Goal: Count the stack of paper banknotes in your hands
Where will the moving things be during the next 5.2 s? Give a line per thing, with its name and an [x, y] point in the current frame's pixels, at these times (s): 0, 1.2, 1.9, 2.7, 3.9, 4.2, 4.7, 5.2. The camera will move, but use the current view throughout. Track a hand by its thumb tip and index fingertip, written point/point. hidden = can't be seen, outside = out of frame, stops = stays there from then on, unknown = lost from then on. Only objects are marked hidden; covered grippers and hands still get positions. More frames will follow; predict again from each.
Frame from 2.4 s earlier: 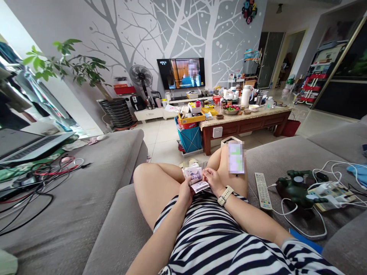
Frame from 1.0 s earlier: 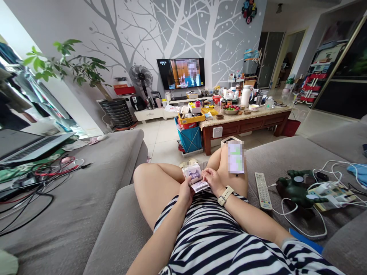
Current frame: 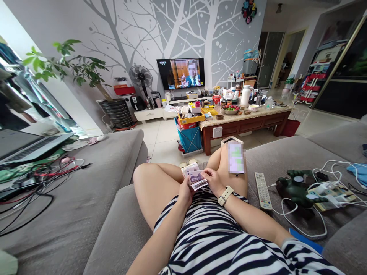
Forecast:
right hand: [202, 173]/[202, 175] [202, 172]/[202, 175] [202, 172]/[204, 176] [202, 172]/[203, 175] [202, 171]/[204, 176] [203, 171]/[204, 175] [222, 178]/[219, 176] [232, 181]/[232, 177]

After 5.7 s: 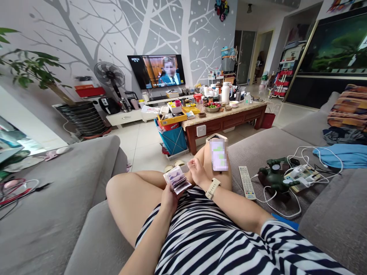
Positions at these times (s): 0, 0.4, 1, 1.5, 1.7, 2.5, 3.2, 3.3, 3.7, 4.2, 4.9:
right hand: [188, 164]/[189, 165] [184, 169]/[188, 174] [181, 177]/[187, 179] [182, 178]/[186, 179] [181, 178]/[184, 179] [182, 176]/[184, 179] [180, 178]/[186, 179] [180, 178]/[186, 179] stops

